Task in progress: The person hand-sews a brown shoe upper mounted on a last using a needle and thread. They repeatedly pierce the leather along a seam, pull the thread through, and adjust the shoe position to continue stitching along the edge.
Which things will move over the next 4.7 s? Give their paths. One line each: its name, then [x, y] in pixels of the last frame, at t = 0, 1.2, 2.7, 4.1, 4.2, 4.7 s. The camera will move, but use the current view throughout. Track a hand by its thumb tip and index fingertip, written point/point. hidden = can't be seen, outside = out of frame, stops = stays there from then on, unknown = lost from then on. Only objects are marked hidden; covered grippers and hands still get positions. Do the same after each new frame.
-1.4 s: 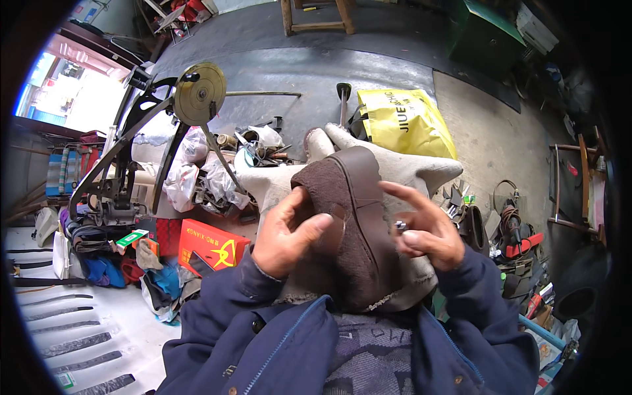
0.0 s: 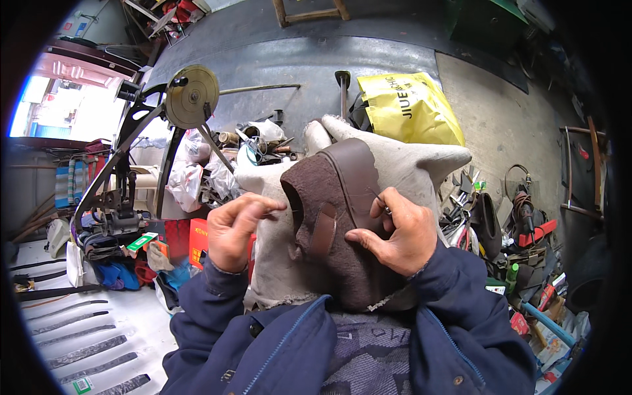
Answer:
brown fuzzy shoe: [341, 215] [340, 192] [346, 214] [339, 217] [339, 216] [345, 221]
metal stitching awl: [386, 209] [380, 215] [385, 198] [376, 235] [389, 226] [381, 230]
thin dark thread: [293, 208] [363, 204] [355, 196] hidden hidden [390, 203]
left hand: [263, 204]/[275, 215] [350, 214]/[352, 207] [336, 202]/[335, 199] [186, 208]/[198, 213] [191, 214]/[197, 223] [333, 223]/[328, 186]
right hand: [351, 234]/[380, 216] [382, 226]/[375, 215] [376, 207]/[377, 195] [355, 239]/[369, 236] [367, 227]/[378, 224] [399, 246]/[384, 217]

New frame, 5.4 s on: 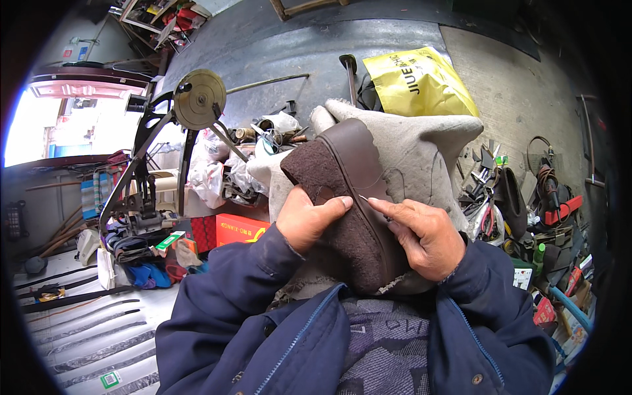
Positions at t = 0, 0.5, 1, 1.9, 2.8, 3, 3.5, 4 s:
metal stitching awl: [380, 210] [379, 209] [380, 211] [382, 199] stops
left hand: [349, 202]/[351, 175] [348, 201]/[351, 173] [351, 201]/[352, 173] [352, 197]/[355, 170] [356, 201]/[354, 168] [358, 200]/[355, 168] [360, 198]/[358, 165] [363, 201]/[363, 171]
right hand: [397, 227]/[374, 200] [397, 225]/[373, 200] [398, 228]/[374, 203] [392, 209]/[371, 198] [387, 200]/[376, 196] [386, 200]/[375, 193] [392, 200]/[379, 195] [388, 205]/[381, 196]

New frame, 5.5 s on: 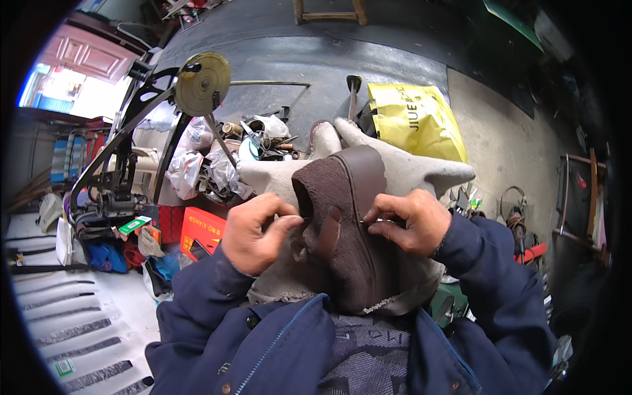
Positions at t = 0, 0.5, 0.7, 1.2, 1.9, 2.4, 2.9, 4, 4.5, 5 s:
metal stitching awl: [380, 219] [379, 220] [376, 218] [379, 222] [406, 224] [393, 240] [397, 255] [394, 234] [394, 231] [385, 234]
thin dark thread: [306, 219] hidden hidden hidden [375, 216] [365, 223] [381, 241] hidden [342, 234] [356, 224]
left hand: [290, 219]/[290, 220] [309, 210]/[316, 214] [331, 223]/[326, 226] [339, 239]/[338, 229] [336, 233]/[340, 223] [352, 236]/[350, 205] [346, 223]/[353, 209] [264, 190]/[271, 223] [329, 240]/[325, 239] [345, 229]/[346, 224]
right hand: [376, 231]/[374, 220] [375, 227]/[376, 217] [373, 227]/[375, 215] [364, 239]/[374, 215] [388, 243]/[423, 228] [397, 228]/[378, 219] [406, 249]/[400, 267] [373, 242]/[387, 226] [375, 244]/[385, 231] [389, 241]/[387, 231]

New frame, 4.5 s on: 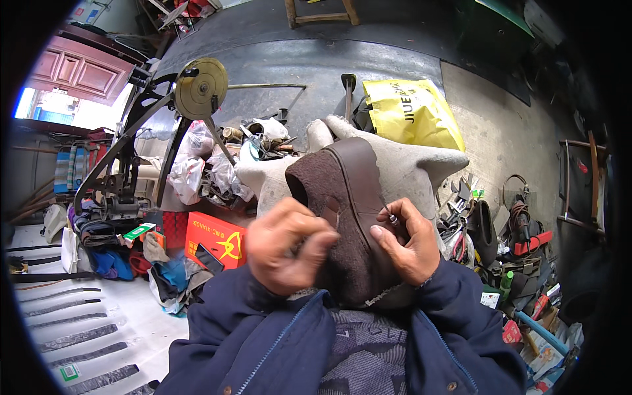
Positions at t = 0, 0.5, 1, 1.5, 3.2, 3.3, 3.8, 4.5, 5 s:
metal stitching awl: [393, 219] [383, 222] [391, 216] [388, 221] [379, 251] [371, 250] [352, 230] [370, 239] [373, 241]
thin dark thread: [339, 221] [354, 214] [354, 208] hidden [418, 194] stops
left hand: [326, 227]/[321, 226] [343, 218]/[343, 213] [334, 206]/[333, 206] [226, 168]/[253, 172] [346, 223]/[345, 197] [341, 224]/[342, 198] [343, 224]/[346, 201] stops
right hand: [375, 233]/[384, 219] [388, 229]/[385, 219] [380, 222]/[382, 209] [377, 223]/[388, 234] [389, 266]/[377, 237] [383, 267]/[370, 236] [368, 268]/[355, 232] [389, 269]/[376, 239] [391, 260]/[377, 237]

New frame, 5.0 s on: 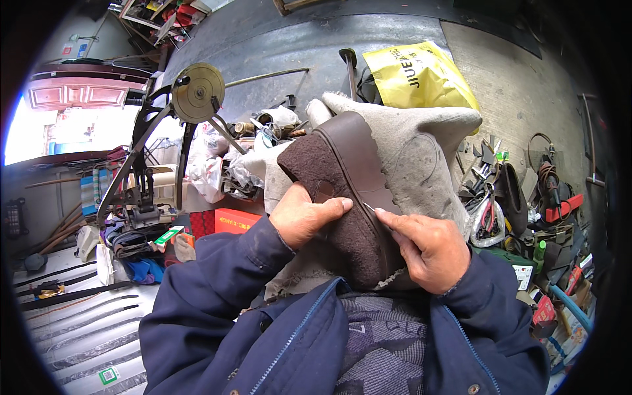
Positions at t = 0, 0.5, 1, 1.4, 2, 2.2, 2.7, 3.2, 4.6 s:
brown fuzzy shoe: [344, 194] [346, 195] [348, 193] [349, 194] [350, 190] [351, 192] [351, 186] [361, 186] [361, 158]
metal stitching awl: [380, 217] [386, 205] [381, 202] [387, 202] [386, 199] [386, 200] [387, 198] [391, 193] [397, 174]
left hand: [350, 203]/[353, 179] [353, 206]/[355, 181] [356, 209]/[359, 179] [355, 208]/[358, 176] [355, 205]/[357, 171] [359, 205]/[357, 169] [361, 209]/[358, 172] [370, 206]/[370, 171] [273, 182]/[290, 187]
right hand: [403, 237]/[384, 213] [406, 212]/[382, 203] [394, 210]/[376, 203] [400, 207]/[375, 201] [398, 203]/[375, 198] [399, 204]/[376, 199] [391, 208]/[379, 200] [397, 205]/[386, 196] [397, 183]/[390, 176]

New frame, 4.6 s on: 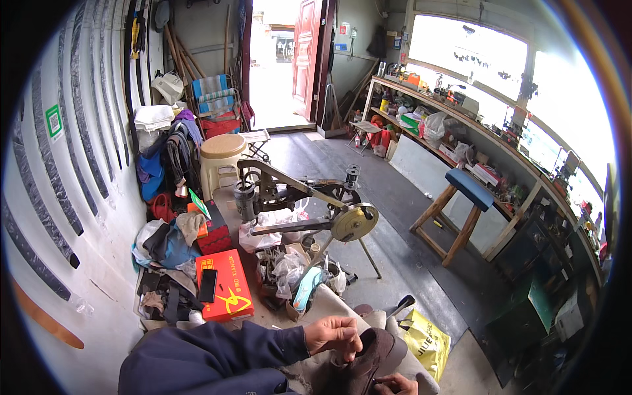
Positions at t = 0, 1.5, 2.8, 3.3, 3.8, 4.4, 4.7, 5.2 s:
brown fuzzy shoe: [375, 359] [374, 359] [363, 376] [366, 372] [366, 369] [362, 370] [359, 368] [358, 366]
metal stitching awl: [380, 381] hidden outside hidden hidden [377, 394] stops
thin dark thread: hidden hidden hidden hidden hidden [368, 386] [342, 346] [338, 331]
left hand: [354, 330]/[353, 339] [369, 381]/[346, 365] [363, 377]/[371, 357] [367, 375]/[368, 366] [370, 369]/[369, 362] [355, 368]/[345, 365] [342, 333]/[330, 336] [341, 262]/[327, 278]
right hand: [376, 385]/[376, 379] [369, 384]/[379, 377] outside/[378, 380] outside outside [355, 392]/outside [355, 391]/[373, 392] [354, 390]/[373, 389]

